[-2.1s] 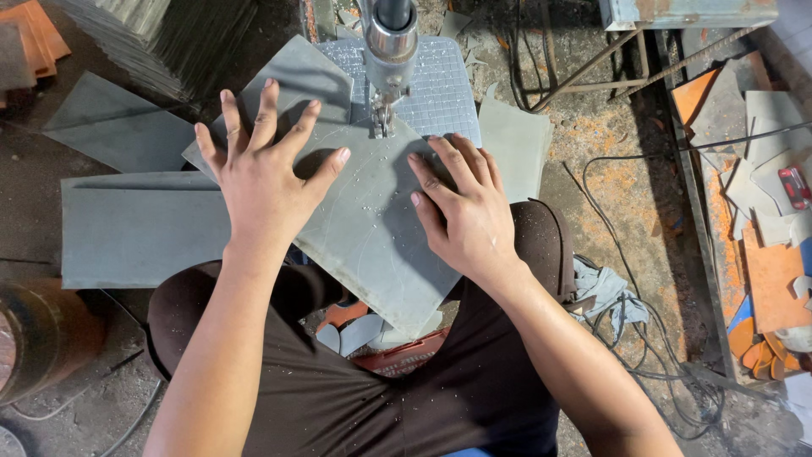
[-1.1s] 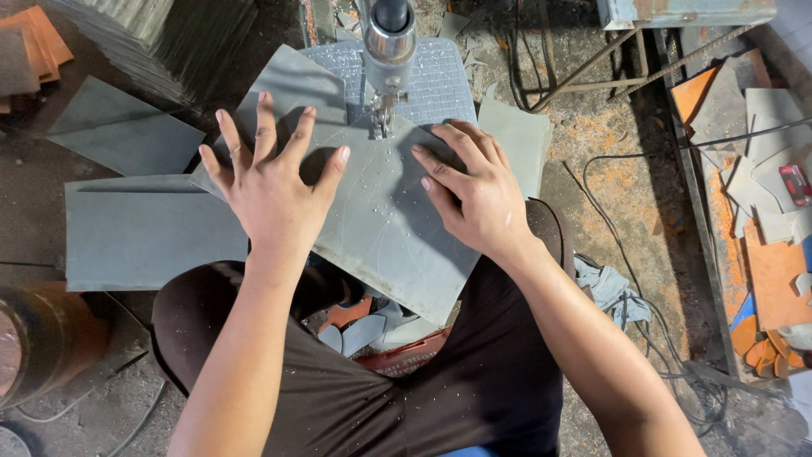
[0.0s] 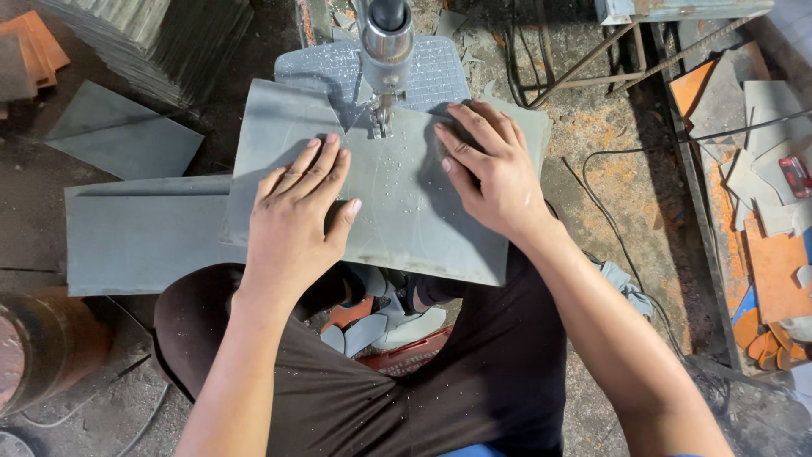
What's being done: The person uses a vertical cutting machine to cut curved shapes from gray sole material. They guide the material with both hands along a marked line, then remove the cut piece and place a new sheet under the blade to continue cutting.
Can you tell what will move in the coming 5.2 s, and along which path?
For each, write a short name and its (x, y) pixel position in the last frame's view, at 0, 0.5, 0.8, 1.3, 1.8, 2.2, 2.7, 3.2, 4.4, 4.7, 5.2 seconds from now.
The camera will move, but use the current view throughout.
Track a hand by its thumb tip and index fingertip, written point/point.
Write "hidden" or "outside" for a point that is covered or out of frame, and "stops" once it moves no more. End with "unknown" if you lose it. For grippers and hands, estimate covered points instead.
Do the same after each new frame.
gray notched sheet of sole material: (378, 185) (390, 185) (396, 186) (402, 180) (404, 177) (406, 178) (403, 176) (402, 174) (400, 167) stops
left hand: (352, 203)/(344, 156) (354, 195)/(351, 158) (360, 198)/(354, 163) (378, 201)/(363, 163) (381, 196)/(367, 159) (382, 196)/(367, 159) (382, 192)/(365, 155) (379, 187)/(365, 152) (373, 179)/(362, 141) (370, 176)/(362, 141) (369, 174)/(361, 140)
right hand: (449, 164)/(438, 131) (449, 167)/(450, 126) (450, 159)/(445, 112) (457, 135)/(448, 98) (458, 130)/(451, 94) (444, 168)/(440, 117) (442, 158)/(436, 109) (442, 154)/(437, 108) (439, 148)/(435, 103) stops

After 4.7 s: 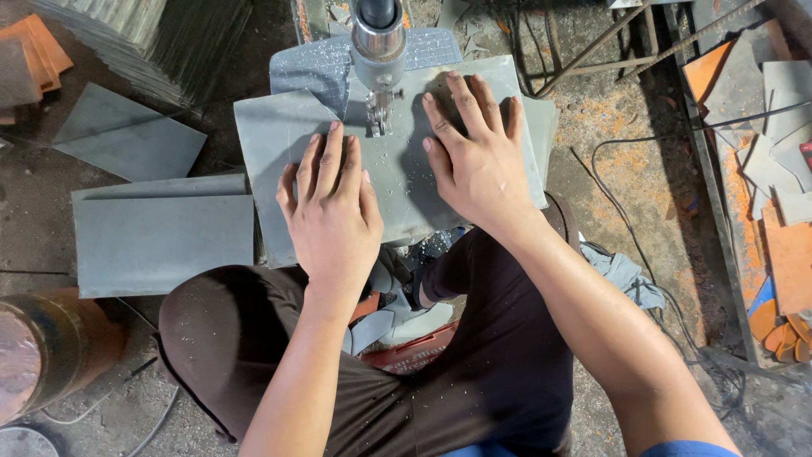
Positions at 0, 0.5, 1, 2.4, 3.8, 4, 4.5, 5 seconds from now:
gray notched sheet of sole material: (390, 164) (388, 163) (387, 161) (391, 181) (351, 177) (350, 180) (348, 189) (346, 190)
left hand: (361, 177)/(351, 140) (359, 174)/(350, 140) (358, 172)/(349, 137) (396, 225)/(363, 171) (288, 112)/(226, 83) (290, 110)/(233, 80) (291, 127)/(228, 94) (291, 130)/(228, 95)
right hand: (432, 144)/(426, 98) (431, 142)/(426, 96) (431, 140)/(426, 94) (461, 114)/(481, 64) (453, 193)/(460, 151) (448, 205)/(456, 163) (452, 217)/(459, 174) (453, 221)/(458, 177)

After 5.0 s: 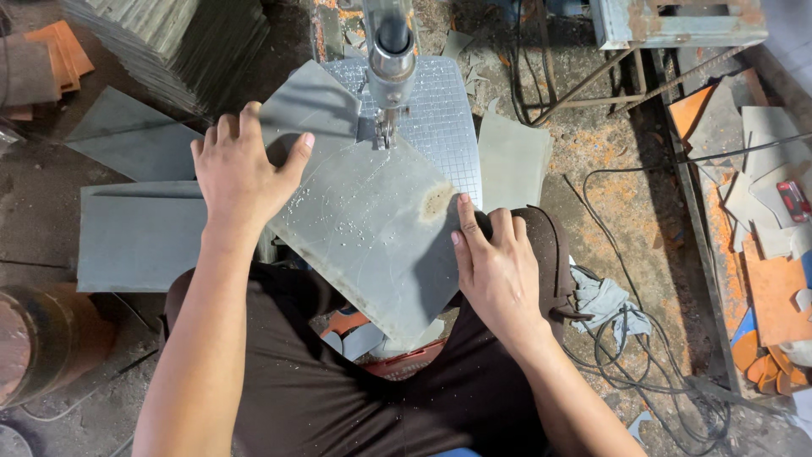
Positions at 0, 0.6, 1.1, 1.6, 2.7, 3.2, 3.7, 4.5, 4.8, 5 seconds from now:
gray notched sheet of sole material: (357, 202) (348, 244) (369, 238) (425, 229) (437, 216) (440, 212) (441, 205) (444, 196) stops
left hand: (308, 143)/(252, 107) (305, 168)/(258, 135) (286, 221)/(226, 222) (359, 298)/(364, 300) (376, 292)/(379, 308) (379, 292)/(377, 311) (390, 286)/(411, 312) (399, 281)/(420, 296) (401, 278)/(422, 290) (405, 277)/(425, 291)
right hand: (457, 236)/(464, 195) (450, 287)/(455, 247) (454, 242)/(454, 196) (479, 171)/(448, 134) (451, 143)/(433, 113) (450, 137)/(432, 106) (443, 129)/(426, 98) (438, 120)/(423, 91) stops

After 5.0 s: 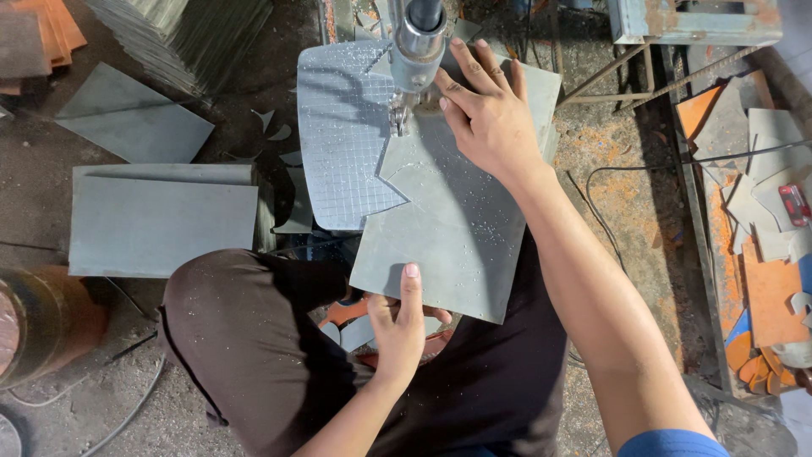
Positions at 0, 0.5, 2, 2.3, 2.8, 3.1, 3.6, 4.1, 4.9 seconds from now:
gray notched sheet of sole material: (455, 180) (456, 174) (455, 175) (455, 175) (450, 177) (445, 179) (434, 180) (426, 183) (419, 182)
left hand: (411, 267)/(430, 282) (445, 328)/(403, 307) (451, 312)/(456, 210) (449, 311)/(456, 209) (439, 310)/(453, 209) (425, 307)/(448, 210) (397, 302)/(435, 211) (363, 303)/(416, 213) (337, 288)/(394, 197)
right hand: (449, 104)/(436, 75) (446, 96)/(434, 68) (450, 94)/(439, 63) (450, 92)/(441, 63) (453, 92)/(448, 64) (455, 94)/(452, 64) (455, 102)/(448, 69) (456, 111)/(455, 76) (459, 109)/(463, 76)

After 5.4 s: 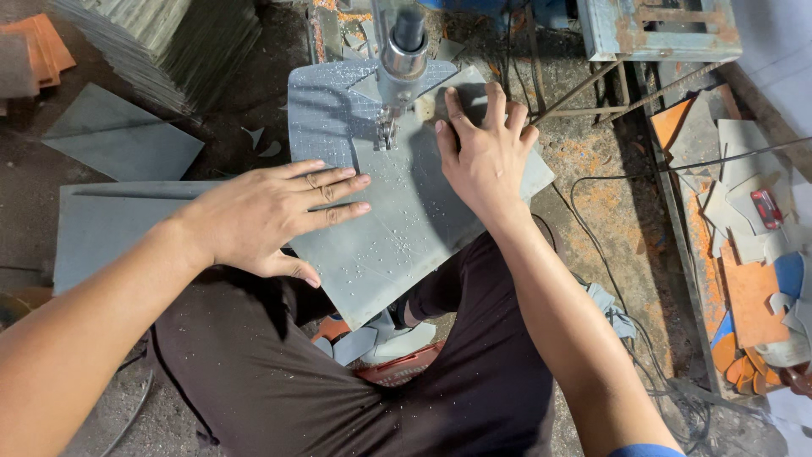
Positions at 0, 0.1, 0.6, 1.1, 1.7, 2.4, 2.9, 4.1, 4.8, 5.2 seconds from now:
gray notched sheet of sole material: (402, 196) (403, 195) (405, 192) (405, 194) (404, 192) (404, 188) (404, 186) (398, 182) stops
left hand: (317, 292)/(368, 202) (319, 287)/(367, 200) (401, 226)/(364, 159) (389, 218)/(363, 158) (388, 211)/(362, 155) (384, 205)/(362, 152) (380, 198)/(361, 147) (365, 185)/(359, 136) (365, 179)/(359, 134) (366, 177)/(361, 134)
right hand: (443, 125)/(448, 97) (444, 125)/(449, 97) (444, 125)/(455, 88) (423, 156)/(424, 107) (423, 148)/(422, 101) (425, 146)/(423, 99) (425, 143)/(425, 98) (423, 143)/(430, 96) stops

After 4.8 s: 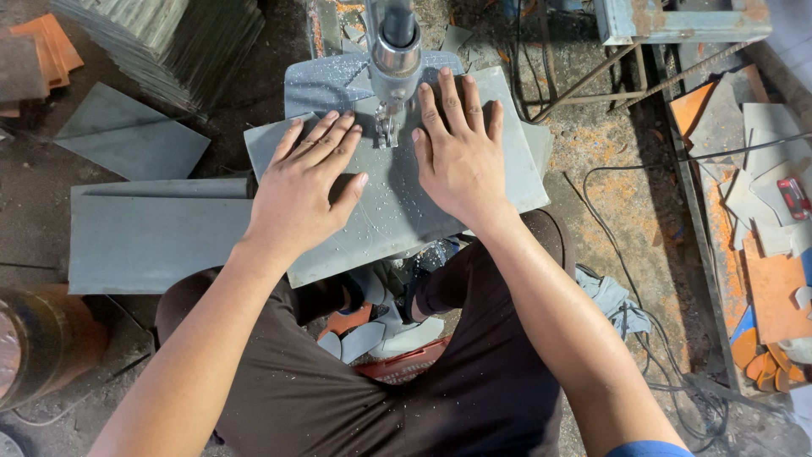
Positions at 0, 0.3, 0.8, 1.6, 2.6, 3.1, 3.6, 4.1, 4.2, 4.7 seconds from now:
gray notched sheet of sole material: (396, 176) (396, 174) (396, 173) (397, 189) (331, 203) (327, 199) (324, 196) (320, 191) stops
left hand: (361, 176)/(354, 130) (362, 174)/(356, 130) (361, 171)/(357, 126) (362, 186)/(358, 139) (378, 208)/(337, 138) (376, 202)/(339, 130) (374, 199)/(338, 127) (371, 194)/(340, 121) stops

